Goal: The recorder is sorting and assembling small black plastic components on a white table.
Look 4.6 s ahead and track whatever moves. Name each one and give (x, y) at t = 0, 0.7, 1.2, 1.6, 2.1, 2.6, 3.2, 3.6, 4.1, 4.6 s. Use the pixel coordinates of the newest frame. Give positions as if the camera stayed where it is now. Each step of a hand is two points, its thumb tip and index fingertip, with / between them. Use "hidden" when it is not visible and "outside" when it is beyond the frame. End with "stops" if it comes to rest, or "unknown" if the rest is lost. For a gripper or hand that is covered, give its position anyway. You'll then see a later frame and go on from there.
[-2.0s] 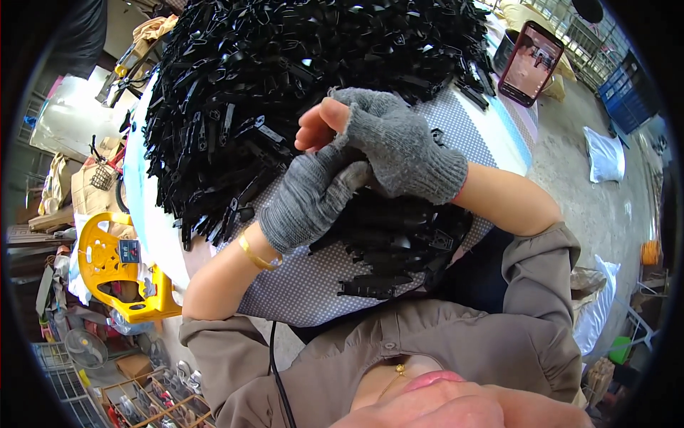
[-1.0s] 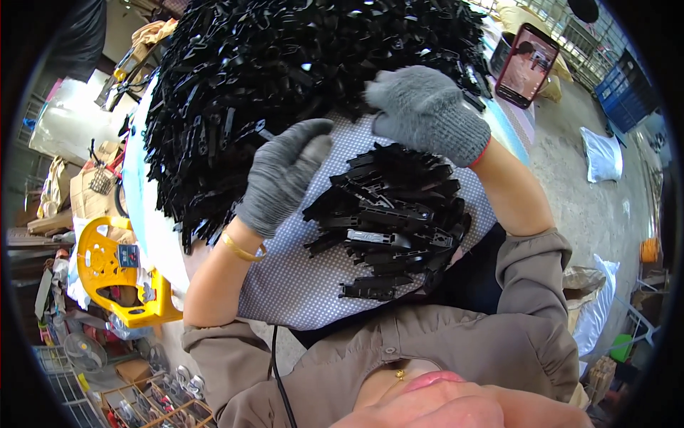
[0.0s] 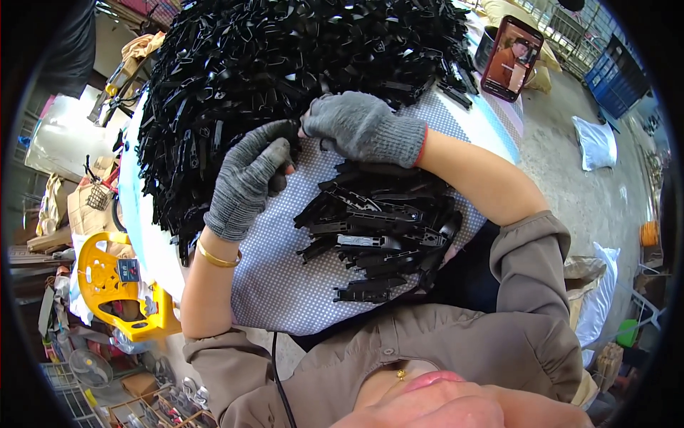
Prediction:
black plastic clip: (293, 144) (302, 132) (315, 136) (317, 135) (334, 156) (330, 136) (309, 139) (313, 142) (312, 130) (313, 134)
left hand: (283, 147)/(289, 131) (302, 152)/(301, 127) (301, 152)/(309, 135) (304, 150)/(310, 140) (334, 170)/(335, 158) (322, 147)/(323, 139) (296, 147)/(299, 145) (305, 151)/(305, 154) (297, 146)/(301, 138) (301, 147)/(308, 146)
right hand: (325, 142)/(312, 132) (308, 122)/(308, 129) (325, 105)/(320, 107) (321, 117)/(320, 115) (309, 119)/(304, 137) (323, 84)/(318, 115) (311, 109)/(307, 137) (308, 115)/(301, 143) (317, 105)/(328, 128) (317, 111)/(328, 133)

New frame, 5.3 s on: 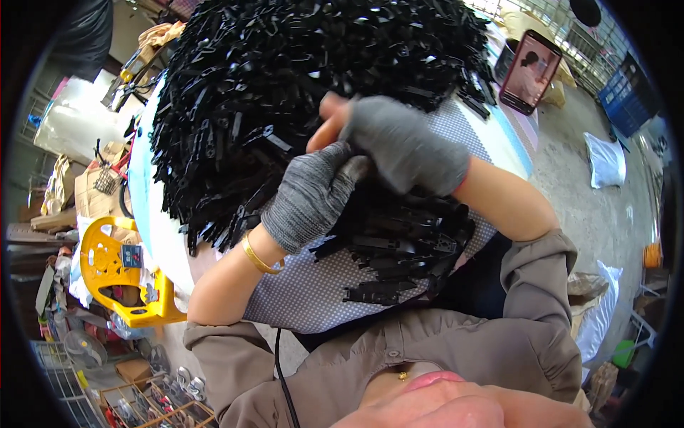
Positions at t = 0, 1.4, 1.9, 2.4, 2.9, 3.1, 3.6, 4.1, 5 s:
pile of assembled black plastic clips: (401, 238) (409, 247) (445, 269) hidden hidden hidden hidden hidden hidden
small bunch of black plastic clips: hidden hidden (409, 193) (409, 193) (443, 222) (454, 272) (477, 280) hidden hidden
handful of loose black plastic parts: hidden hidden hidden hidden hidden hidden hidden (420, 73) (446, 70)
left hand: (355, 166)/(356, 155) (368, 239)/(350, 181) (433, 307)/(428, 239) (451, 337)/(479, 295) (446, 246)/(439, 185) (453, 284)/(457, 227) (449, 318)/(487, 305) (440, 266)/(435, 245) (409, 235)/(410, 192)
right hand: (329, 102)/(322, 142) (415, 214)/(389, 168) (463, 291)/(456, 235) (490, 300)/(494, 293) (448, 255)/(453, 205) (450, 285)/(452, 249) (481, 287)/(477, 271) (426, 78)/(438, 55) (438, 75)/(451, 54)

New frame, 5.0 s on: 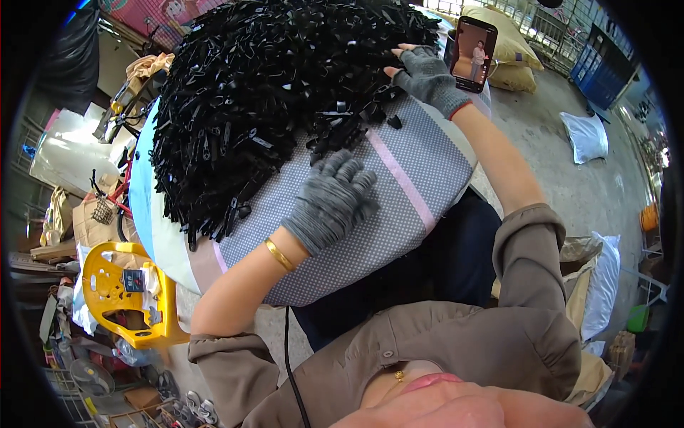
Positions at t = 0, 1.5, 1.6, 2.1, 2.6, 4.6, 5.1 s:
handful of loose black plastic parts: (393, 70) (357, 147) (346, 160) (349, 162) (331, 148) stops
black plastic clip: hidden hidden hidden hidden (381, 208) (366, 179) (366, 209)
left hand: (372, 207)/(368, 170) (334, 161)/(334, 128) (321, 146)/(317, 120) (320, 124)/(303, 99) (386, 218)/(375, 201) (358, 189)/(361, 183) (383, 227)/(388, 215)
right hand: (382, 74)/(392, 54) (348, 123)/(367, 121) (338, 139)/(356, 128) (399, 107)/(407, 97) (379, 164)/(370, 151) (376, 163)/(374, 169) (363, 180)/(349, 203)

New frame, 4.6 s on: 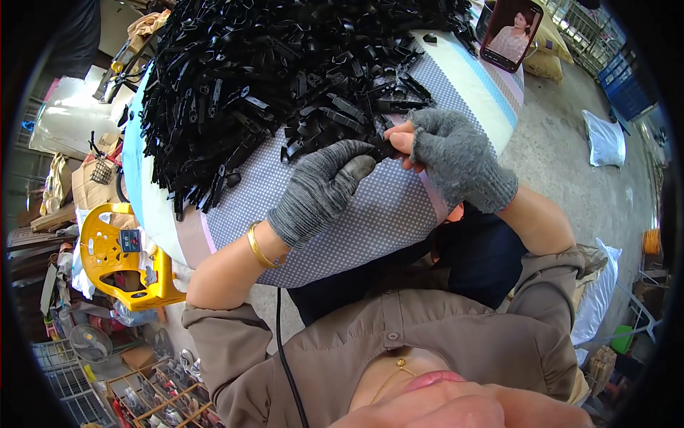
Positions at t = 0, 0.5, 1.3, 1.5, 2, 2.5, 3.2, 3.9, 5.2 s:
black plastic clip: (379, 151) (378, 189) (386, 220) stops
black plastic clip: hidden hidden (370, 138) (368, 149) (376, 165) (381, 153) (378, 157) (393, 165) (384, 200)
left hand: (369, 165)/(373, 156) (394, 214)/(400, 198) (372, 154)/(375, 141) (359, 147)/(371, 147) (375, 180)/(385, 170) (375, 164)/(383, 155) (374, 164)/(375, 157) (388, 186)/(387, 175) (366, 163)/(373, 141)
right hand: (395, 136)/(391, 142) (378, 160)/(357, 181) (392, 145)/(388, 125) (383, 151)/(391, 141) (389, 148)/(392, 142) (393, 135)/(387, 132) (390, 151)/(384, 146) (381, 112)/(366, 116) (401, 122)/(394, 105)

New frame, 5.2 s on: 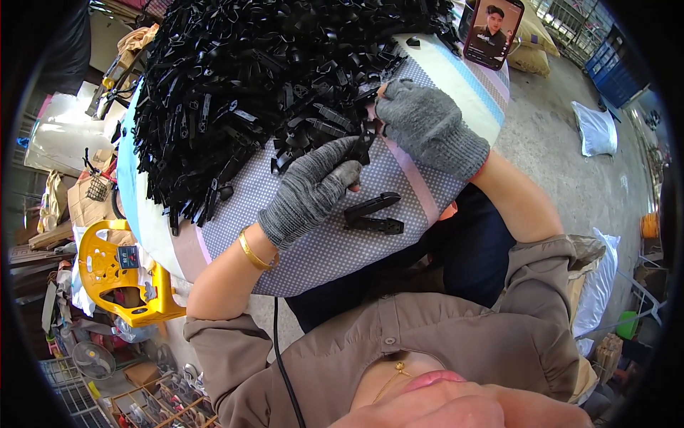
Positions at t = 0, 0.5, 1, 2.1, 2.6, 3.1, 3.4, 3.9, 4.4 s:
black plastic clip: (362, 148) (372, 172) (372, 172) (368, 157) (368, 150) (378, 175) (387, 182) (377, 185) (368, 189)
black plastic clip: hidden hidden hidden hidden hidden hidden hidden (356, 170) (369, 169)
left hand: (355, 169)/(361, 147) (364, 186)/(369, 167) (362, 186)/(364, 168) (358, 171)/(361, 155) (354, 165)/(359, 155) (382, 194)/(386, 174) (380, 189)/(379, 173) (349, 155)/(364, 164) (359, 179)/(367, 169)
right hand: (388, 127)/(380, 110) (380, 133)/(379, 119) (379, 139)/(382, 127) (407, 125)/(413, 121) (379, 132)/(381, 138) (354, 143)/(345, 167) (378, 98)/(385, 87) (368, 175)/(357, 152) (382, 113)/(388, 98)

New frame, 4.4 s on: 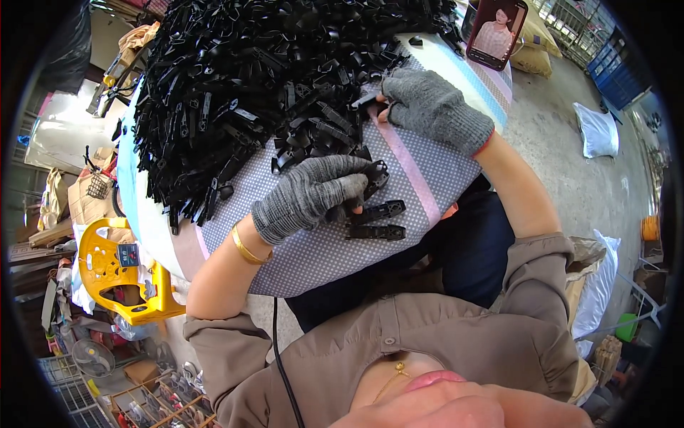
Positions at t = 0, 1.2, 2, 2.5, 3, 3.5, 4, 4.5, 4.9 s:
black plastic clip: (371, 170) (366, 162) (362, 153) (358, 148) (359, 156) (358, 179) (374, 189) (360, 194) (360, 194)
black plastic clip: hidden hidden hidden hidden hidden hidden (337, 107) (341, 134) (353, 158)
left hand: (361, 180)/(368, 170) (359, 171)/(366, 159) (358, 167)/(365, 151) (351, 156)/(357, 143) (352, 160)/(357, 158) (372, 188)/(375, 170) (367, 186)/(363, 175) (318, 128)/(334, 118) (354, 178)/(358, 157)
right hand: (384, 113)/(390, 98) (406, 133)/(402, 113) (376, 125)/(366, 126) (384, 123)/(372, 125) (379, 135)/(371, 136) (339, 131)/(336, 147) (346, 120)/(360, 108) (366, 142)/(383, 135) (383, 143)/(382, 123)

